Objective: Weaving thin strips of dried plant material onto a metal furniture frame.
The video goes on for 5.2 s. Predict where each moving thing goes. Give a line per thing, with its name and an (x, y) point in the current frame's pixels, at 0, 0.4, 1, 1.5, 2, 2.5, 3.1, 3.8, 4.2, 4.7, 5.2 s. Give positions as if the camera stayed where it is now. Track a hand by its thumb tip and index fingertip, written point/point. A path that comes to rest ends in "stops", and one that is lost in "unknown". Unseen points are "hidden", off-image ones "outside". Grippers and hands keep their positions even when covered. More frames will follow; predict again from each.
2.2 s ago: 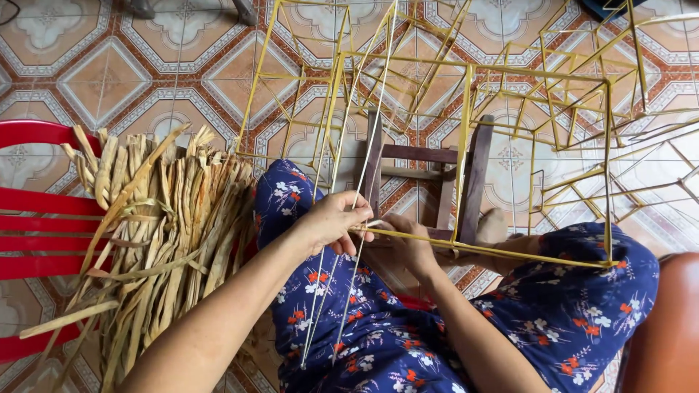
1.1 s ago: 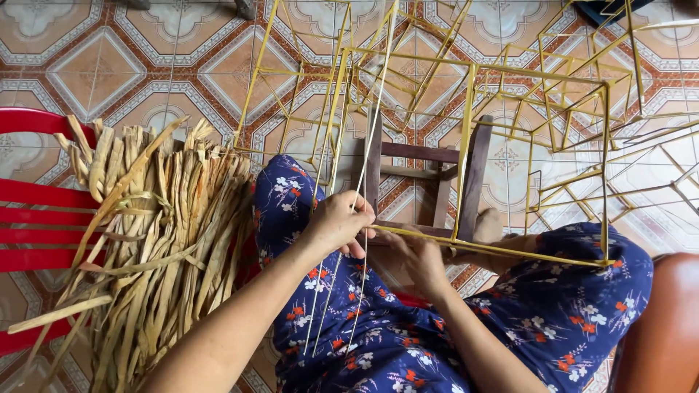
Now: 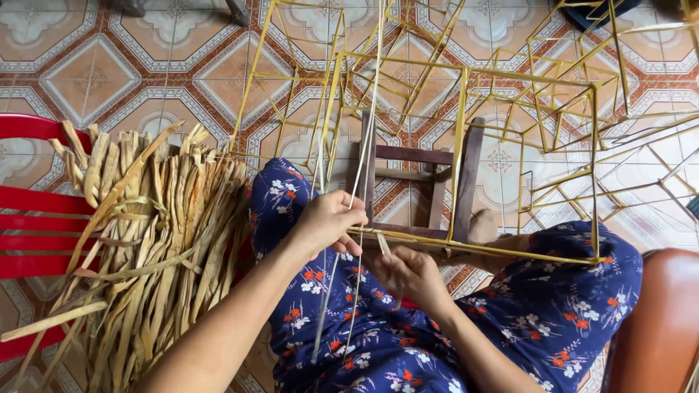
yellow rectangular metal frame: (457, 156) (466, 154) (442, 153) (439, 153) (435, 149) (461, 150) (455, 140) (466, 143) (463, 139) (456, 140) (455, 143)
short flat tan fiber strip: (381, 241) (402, 223) (391, 183) (383, 191) (378, 191) (392, 175) (382, 177) (380, 182) (379, 181) (360, 168) (375, 220)
thin pale reed stick: (360, 164) (362, 161) (363, 150) (361, 146) (355, 143) (379, 147) (373, 156) (370, 159) (370, 156) (367, 147) (375, 154)
thin pale reed stick: hidden hidden hidden outside outside (676, 209) (506, 130) (407, 148) (389, 161) (386, 152) (393, 155)
left hand: (360, 210)/(358, 203) (374, 225)/(375, 202) (380, 220)/(377, 227) (375, 220)/(372, 226) (373, 215)/(371, 220) (384, 206)/(383, 211) (381, 205)/(380, 208) (379, 205)/(377, 206) (375, 203)/(375, 201) (372, 201)/(367, 197) (374, 204)/(381, 208)
right hand: (388, 255)/(381, 262) (428, 220)/(414, 230) outside outside outside unknown

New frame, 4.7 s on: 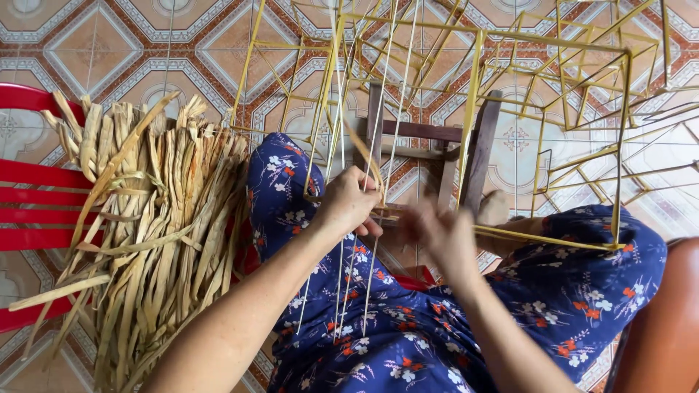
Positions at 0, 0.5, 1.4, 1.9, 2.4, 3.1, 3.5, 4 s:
short flat tan fiber strip: (366, 158) (381, 212) (397, 214) (426, 220) (428, 201) (408, 214) (399, 250) (404, 215)
thin pale reed stick: (374, 136) (382, 144) (383, 143) (392, 140) (388, 139) (383, 140) stops
left hand: (378, 193)/(372, 188) (380, 196)/(387, 200) (396, 203)/(386, 202) (386, 196)/(385, 185) (407, 202)/(395, 185) (409, 202)/(404, 207) (407, 191)/(408, 203) (404, 191)/(405, 206)
right hand: (414, 202)/(406, 208) (386, 209)/(377, 209) (405, 227)/(414, 193) (443, 228)/(435, 236) (453, 195)/(435, 193) (411, 225)/(411, 214) (410, 269)/(409, 264) (403, 222)/(409, 203)

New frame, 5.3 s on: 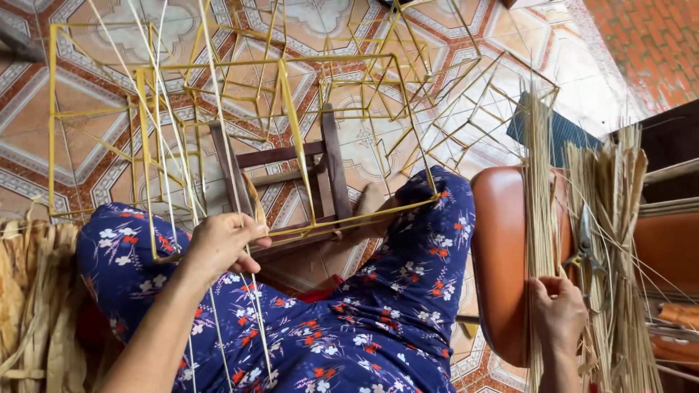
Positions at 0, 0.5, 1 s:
thin pale reed stick: hidden (576, 249) (588, 221)
right hand: (532, 283)/(542, 286) (574, 287)/(573, 284) (583, 269)/(585, 268)

